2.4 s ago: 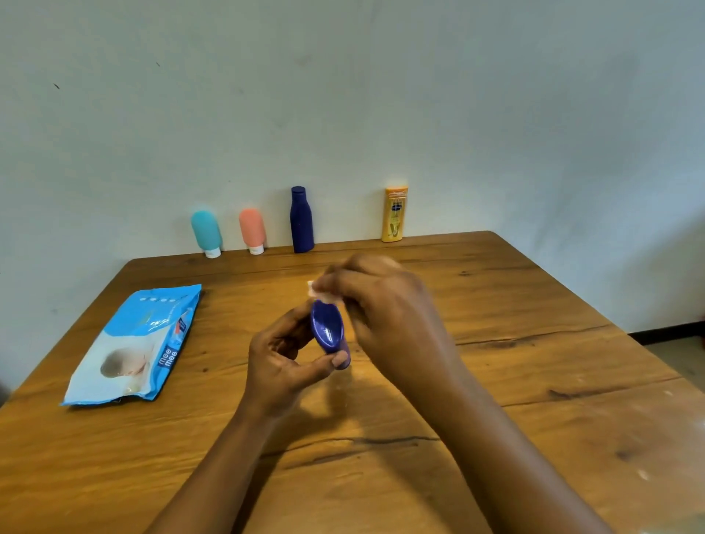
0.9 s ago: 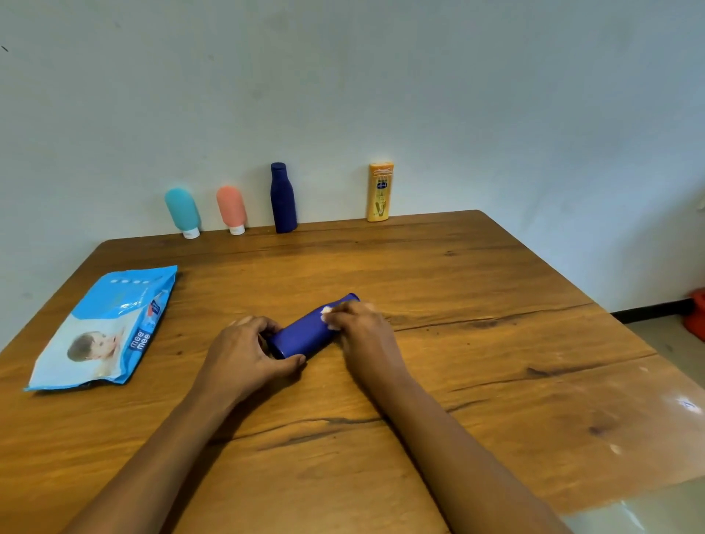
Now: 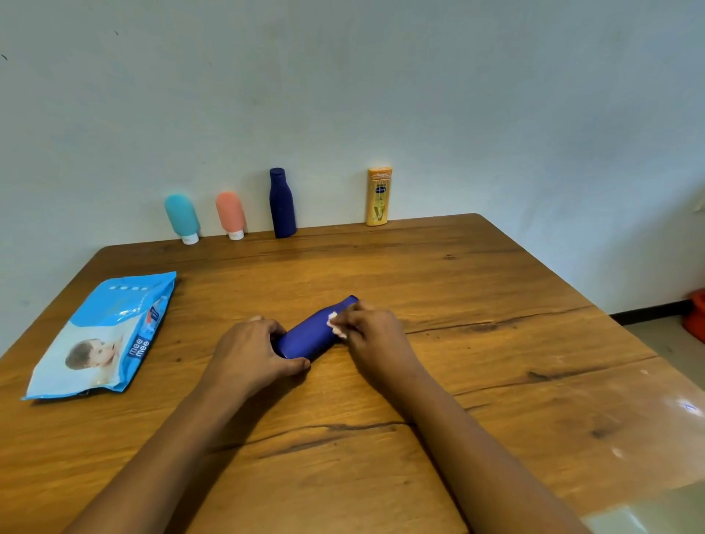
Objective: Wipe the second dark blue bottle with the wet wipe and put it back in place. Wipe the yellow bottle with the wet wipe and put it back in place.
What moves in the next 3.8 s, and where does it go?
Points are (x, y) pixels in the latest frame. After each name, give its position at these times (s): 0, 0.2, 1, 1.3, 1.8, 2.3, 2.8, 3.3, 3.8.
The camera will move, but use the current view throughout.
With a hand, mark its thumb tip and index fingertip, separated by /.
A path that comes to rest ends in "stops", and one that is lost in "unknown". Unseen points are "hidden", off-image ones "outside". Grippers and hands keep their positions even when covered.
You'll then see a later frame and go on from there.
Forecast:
dark blue bottle: (313, 331) (319, 329) (319, 189) (321, 197) (327, 199) (328, 200) stops
crumpled wet wipe: (336, 324) (370, 316) (394, 251) (392, 245) (392, 245) (392, 245) (392, 245) (391, 245) (400, 238)
left hand: (311, 357)/(286, 327) (312, 357)/(285, 331) (335, 209)/(314, 215) (337, 218)/(312, 221) (341, 220)/(313, 222) (338, 220)/(315, 217) (336, 219)/(321, 215) (334, 223)/(317, 215) (368, 177)/(382, 144)
right hand: (342, 327)/(330, 318) (373, 318)/(366, 307) (399, 256)/(397, 244) (397, 248)/(395, 236) (397, 247)/(396, 235) (397, 247)/(396, 235) (397, 247)/(395, 236) (396, 246)/(395, 235) (405, 240)/(404, 229)

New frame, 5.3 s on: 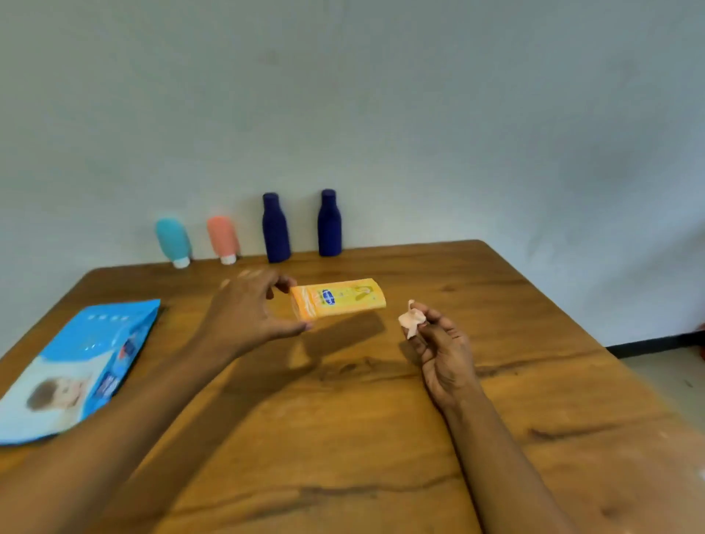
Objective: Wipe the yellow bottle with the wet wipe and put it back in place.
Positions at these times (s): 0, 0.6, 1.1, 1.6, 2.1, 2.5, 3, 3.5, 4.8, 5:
yellow lotion bottle: (338, 298) (306, 434) (316, 426) stops
crumpled wet wipe: (411, 319) (286, 414) (262, 431) (263, 426) (262, 426) (284, 476) (331, 394) hidden (270, 460) (360, 410)
left hand: (314, 328)/(296, 291) (283, 483)/(266, 418) (280, 489)/(267, 423) (281, 485)/(265, 418) (283, 485)/(266, 420) (282, 484)/(270, 418) (285, 486)/(267, 424) (283, 485)/(266, 423) (278, 489)/(271, 426) (276, 493)/(270, 423)
right hand: (413, 321)/(411, 308) (291, 415)/(286, 402) (280, 487)/(259, 439) (265, 432)/(254, 397) (268, 425)/(255, 398) (292, 498)/(277, 477) (337, 421)/(323, 396) (368, 403)/(353, 377) (274, 510)/(264, 465) (362, 440)/(356, 412)

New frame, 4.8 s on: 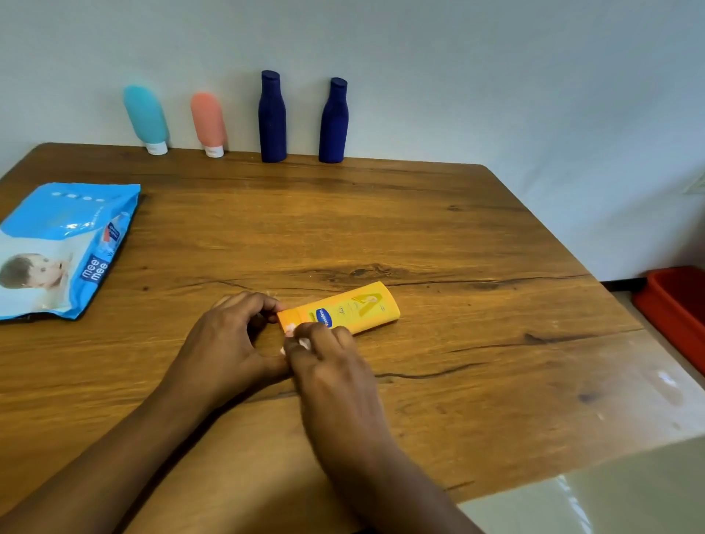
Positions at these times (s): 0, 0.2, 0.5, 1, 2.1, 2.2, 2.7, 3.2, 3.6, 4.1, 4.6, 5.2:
yellow lotion bottle: (339, 315) (338, 315) (340, 314) (340, 314) (339, 314) (340, 313) (343, 315) (354, 310) (356, 308) (363, 310) (363, 311) (359, 313)
crumpled wet wipe: (292, 339) (378, 302) (290, 336) (299, 300) (347, 313) (406, 293) (369, 297) (342, 291) (349, 287) (331, 297) (305, 312) (374, 293)
left hand: (305, 362)/(291, 310) (307, 364)/(290, 308) (305, 361)/(292, 310) (306, 360)/(289, 306) (307, 359)/(291, 303) (308, 357)/(291, 302) (313, 332)/(291, 307) (320, 337)/(305, 311) (317, 339)/(307, 312) (320, 342)/(315, 311) (315, 339)/(317, 316) (319, 344)/(311, 318)
right hand: (297, 381)/(286, 344) (379, 328)/(374, 304) (298, 379)/(283, 339) (308, 330)/(292, 292) (351, 340)/(343, 320) (399, 306)/(395, 296) (369, 310)/(365, 293) (343, 318)/(339, 288) (346, 310)/(340, 280) (340, 323)/(331, 295) (310, 345)/(303, 313) (371, 321)/(369, 293)

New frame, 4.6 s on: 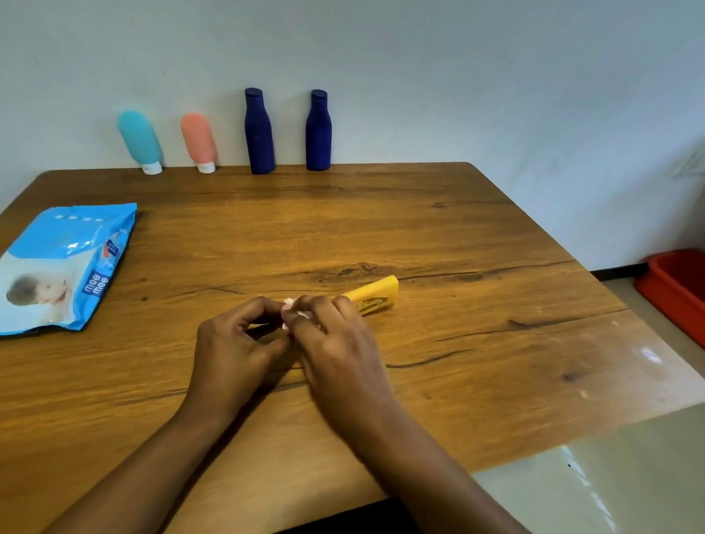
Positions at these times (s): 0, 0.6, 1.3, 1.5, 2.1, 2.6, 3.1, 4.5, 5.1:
yellow lotion bottle: (345, 305) (341, 308) (342, 341) (343, 341) (343, 338) (341, 335) (347, 335) stops
crumpled wet wipe: (290, 309) (356, 288) (393, 292) (305, 320) (305, 327) (277, 343) (290, 363) (395, 297) (314, 320)
left hand: (301, 334)/(301, 312) (305, 339)/(296, 314) (323, 403)/(295, 319) (315, 389)/(292, 330) (318, 387)/(295, 326) (311, 389)/(288, 340) (315, 387)/(294, 335) (321, 385)/(295, 328) (322, 381)/(295, 324)
right hand: (296, 339)/(288, 310) (355, 315)/(352, 288) (399, 307)/(390, 284) (317, 328)/(298, 302) (312, 319)/(297, 300) (282, 350)/(271, 333) (306, 373)/(288, 362) (405, 307)/(393, 289) (324, 332)/(310, 302)

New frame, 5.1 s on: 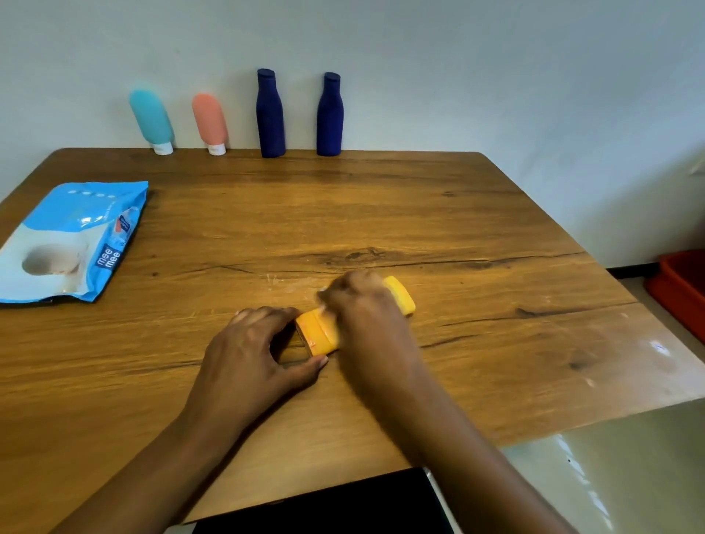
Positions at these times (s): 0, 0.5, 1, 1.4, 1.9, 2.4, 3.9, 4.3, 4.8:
yellow lotion bottle: (356, 315) (356, 313) (355, 313) (356, 316) (350, 316) (357, 324) (362, 311) (317, 314) (329, 319)
crumpled wet wipe: (322, 299) (304, 322) (328, 330) (343, 302) (393, 288) (355, 286) (336, 310) (425, 298) (407, 301)
left hand: (328, 360)/(303, 304) (324, 361)/(302, 315) (330, 362)/(304, 305) (333, 363)/(305, 309) (332, 339)/(305, 301) (326, 339)/(316, 298) (318, 340)/(315, 303) (270, 338)/(275, 305) (381, 349)/(361, 268)
right hand: (331, 312)/(318, 282) (321, 336)/(303, 310) (345, 347)/(331, 321) (358, 322)/(343, 294) (401, 311)/(391, 286) (371, 310)/(359, 276) (349, 338)/(341, 300) (432, 313)/(426, 287) (415, 308)/(406, 284)

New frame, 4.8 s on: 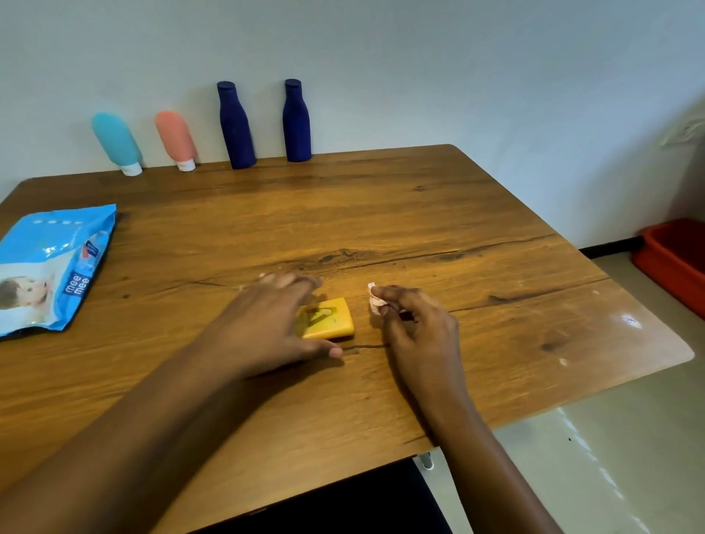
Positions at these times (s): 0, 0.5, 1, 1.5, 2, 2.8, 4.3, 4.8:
yellow lotion bottle: (300, 324) (316, 307) (298, 271) (288, 273) (268, 268) (255, 265) (240, 298) (285, 262)
crumpled wet wipe: (376, 298) (381, 270) (309, 242) (279, 233) (255, 224) (263, 202) (323, 254) (309, 189)
left hand: (351, 349)/(330, 270) (358, 329)/(347, 268) (322, 285)/(305, 221) (314, 285)/(295, 224) (293, 276)/(272, 213) (278, 281)/(254, 206) (297, 308)/(274, 258) (302, 271)/(293, 211)
right hand: (384, 305)/(373, 282) (388, 275)/(378, 252) (331, 265)/(303, 235) (306, 262)/(281, 234) (282, 245)/(262, 220) (285, 209)/(256, 182) (331, 261)/(320, 233) (316, 194)/(297, 165)

